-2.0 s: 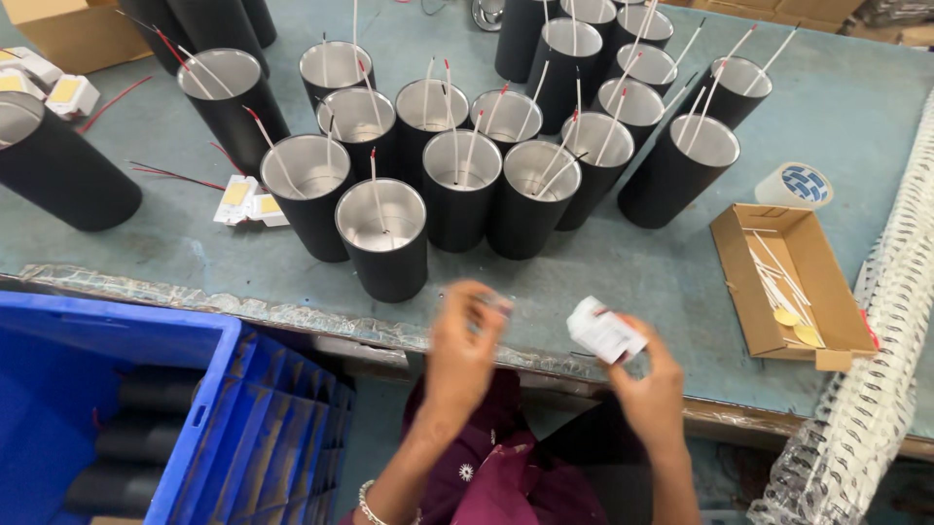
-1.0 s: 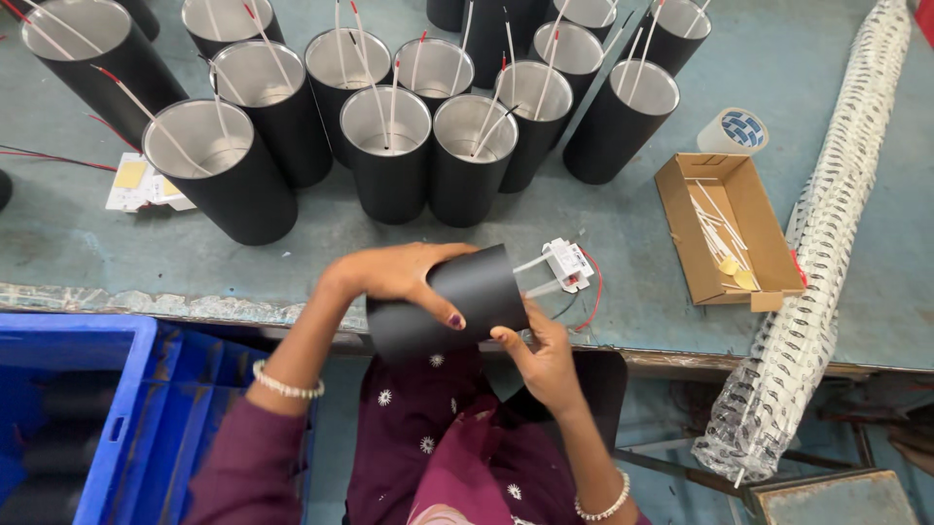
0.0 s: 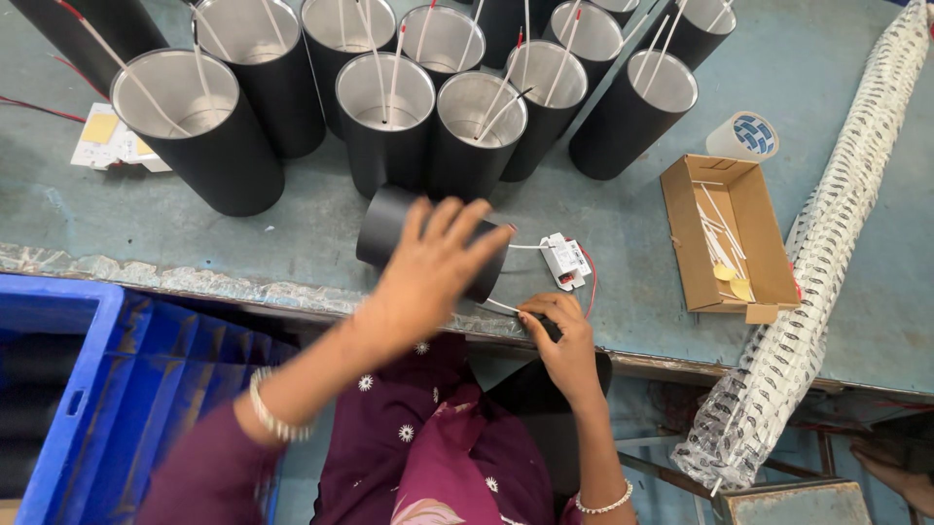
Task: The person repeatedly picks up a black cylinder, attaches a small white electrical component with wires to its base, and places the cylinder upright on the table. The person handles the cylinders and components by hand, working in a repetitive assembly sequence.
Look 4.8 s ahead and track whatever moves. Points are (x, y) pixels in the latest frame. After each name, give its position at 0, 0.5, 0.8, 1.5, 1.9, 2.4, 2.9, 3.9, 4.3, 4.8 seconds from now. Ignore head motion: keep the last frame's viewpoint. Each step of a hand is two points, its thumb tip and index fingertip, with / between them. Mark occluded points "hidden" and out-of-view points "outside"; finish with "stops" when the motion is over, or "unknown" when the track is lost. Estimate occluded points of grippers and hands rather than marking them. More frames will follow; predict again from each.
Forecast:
white LED driver with wires: (565, 261) (565, 261) (557, 263) (541, 280) stops
left hand: (454, 285)/(508, 231) (517, 314)/(524, 299) (514, 307)/(518, 294) (515, 304)/(520, 293) (511, 309)/(518, 293) (518, 306)/(522, 298) (520, 305)/(524, 294) (518, 296)/(518, 292) (515, 301)/(513, 295) (514, 303)/(510, 298)
right hand: (524, 318)/(525, 309) (562, 291)/(559, 284) (558, 269)/(558, 242) (542, 305)/(548, 268) (543, 305)/(550, 265) (541, 307)/(548, 265) (547, 295)/(556, 258) (539, 290)/(541, 286) (539, 296)/(550, 268) (540, 296)/(551, 257)

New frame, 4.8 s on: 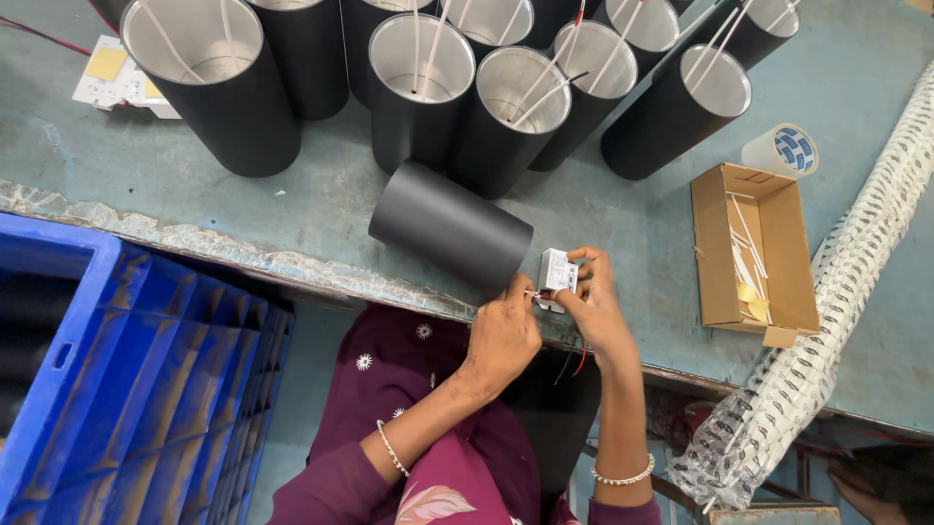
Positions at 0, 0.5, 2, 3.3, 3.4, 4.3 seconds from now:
right hand: (556, 295)/(572, 256) (554, 298)/(569, 255) (550, 299)/(552, 291) (550, 293)/(566, 274) stops

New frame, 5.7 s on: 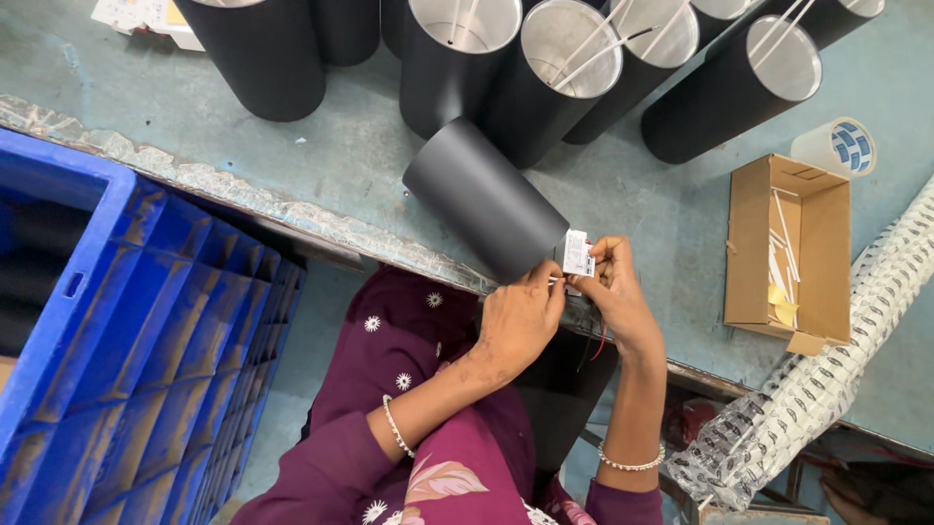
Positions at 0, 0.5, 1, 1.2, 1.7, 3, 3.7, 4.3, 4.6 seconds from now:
black cylinder housing: (486, 200) (486, 200) (486, 200) (486, 200) (486, 200) (462, 246) (592, 249) (612, 260) (620, 271)
white LED driver with wires: (578, 255) (576, 256) (576, 255) (574, 255) (574, 255) (586, 211) (706, 307) (674, 329) (661, 314)
yellow adhesive backing paper: hidden hidden hidden hidden hidden hidden (706, 307) (674, 329) (660, 316)
left hand: (561, 283)/(551, 280) (555, 278)/(548, 281) (552, 278)/(543, 279) (553, 277)/(544, 277) (557, 275)/(547, 278) (435, 299)/(519, 220) (580, 311)/(600, 180) (620, 277)/(616, 256) (665, 326)/(688, 293)
right hand: (574, 278)/(590, 252) (572, 278)/(591, 253) (573, 279)/(592, 252) (573, 279)/(591, 251) (571, 278)/(585, 249) (572, 224)/(593, 213) (772, 332)/(750, 282) (739, 325)/(682, 269) (722, 311)/(683, 260)

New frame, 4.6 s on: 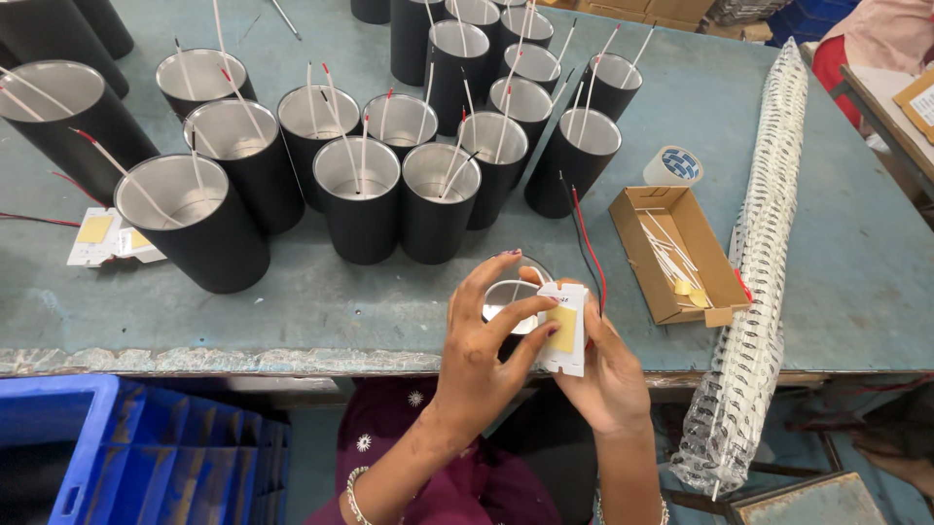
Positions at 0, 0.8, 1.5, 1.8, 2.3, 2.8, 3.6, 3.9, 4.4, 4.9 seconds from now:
black cylinder housing: (511, 306) (483, 310) (483, 310) (483, 310) (483, 310) (502, 303) (500, 312) (497, 310) (505, 319) (509, 297)
white LED driver with wires: (562, 328) (562, 331) (587, 326) (587, 327) (611, 297) (581, 286) (517, 293) (514, 288) (518, 299) (523, 311)
yellow adhesive backing paper: (562, 330) (543, 336) (552, 330) (533, 334) (457, 362) (448, 282) (423, 286) (428, 283) (419, 284) (457, 288)
left hand: (552, 333)/(552, 303) (535, 319)/(543, 298) (550, 325)/(543, 305) (547, 319)/(537, 308) (497, 341)/(498, 327) (480, 278)/(492, 282) (469, 266)/(471, 251) (472, 267)/(478, 255) (469, 273)/(477, 258) (489, 284)/(473, 265)
right hand: (597, 309)/(561, 284) (589, 308)/(555, 285) (607, 304)/(578, 284) (604, 308)/(573, 285) (620, 277)/(583, 259) (563, 277)/(545, 260) (487, 286)/(505, 270) (491, 304)/(513, 297) (511, 316)/(508, 308) (517, 304)/(507, 282)

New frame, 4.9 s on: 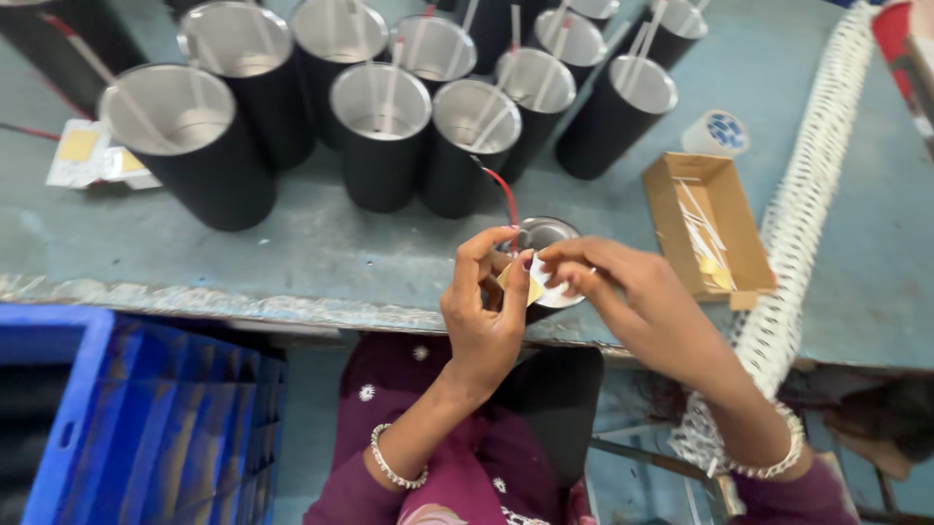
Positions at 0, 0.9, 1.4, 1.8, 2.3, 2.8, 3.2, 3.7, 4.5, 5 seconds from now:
black cylinder housing: (540, 268) (526, 278) (526, 278) (526, 278) (396, 261) outside outside stops
white LED driver with wires: (552, 284) (528, 276) (528, 276) (528, 276) (392, 271) outside outside hidden hidden hidden
yellow adhesive backing paper: (522, 283) (703, 272) (712, 267) stops
white LED driver with wires: (77, 153) (77, 153) (77, 153) (77, 153) (77, 153) (77, 153) (77, 153) (65, 180) (93, 164) (72, 211)
left hand: (529, 259)/(513, 236) (741, 484)/(742, 354) (680, 497)/(677, 343) (496, 367)/(445, 251) (424, 330)/(309, 249) outside (30, 130)/outside (98, 192)/(70, 168) (118, 183)/(97, 150) (78, 264)/(59, 229)
right hand: (559, 284)/(548, 257) (692, 258)/(693, 248) (553, 264)/(542, 247) (545, 267)/(540, 238) (544, 249)/(521, 259) (528, 245)/(511, 256) (528, 247)/(513, 258) (506, 240)/(497, 249) (516, 244)/(507, 251) (512, 282)/(498, 288)

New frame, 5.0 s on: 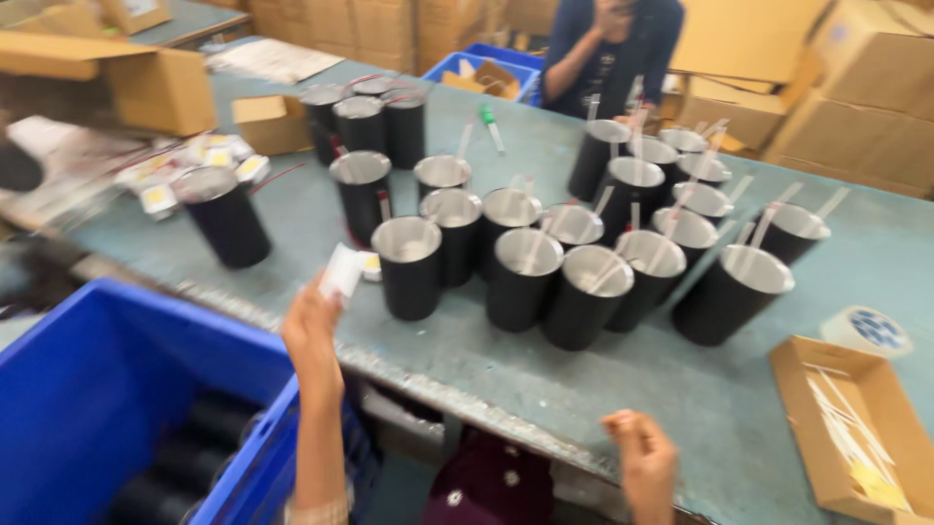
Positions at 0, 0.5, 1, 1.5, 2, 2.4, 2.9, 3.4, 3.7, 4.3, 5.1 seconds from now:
white LED driver with wires: (343, 273) (699, 425) (691, 417) (688, 421) (688, 421) (688, 421) (688, 421) (688, 421) (687, 419) (645, 422) (647, 427)
black cylinder housing: (522, 277) (522, 277) (535, 257) (543, 353) (558, 355) stops
left hand: (333, 303)/(332, 281) (610, 402)/(573, 339) (563, 299)/(513, 241) (544, 383)/(585, 334) (549, 364)/(613, 343) (606, 436)/(638, 405) (624, 431)/(631, 421) (630, 430)/(630, 425) (626, 430)/(624, 426) (619, 433)/(618, 425) (612, 442)/(619, 425)
right hand: (618, 415)/(603, 418) (674, 437)/(702, 426) (685, 420)/(717, 414) (641, 446)/(643, 418) (644, 443)/(640, 436) (648, 441)/(649, 431) (642, 436)/(653, 436) (645, 437)/(655, 434) (697, 418)/(704, 399) (649, 440)/(657, 401) (644, 443)/(654, 403)

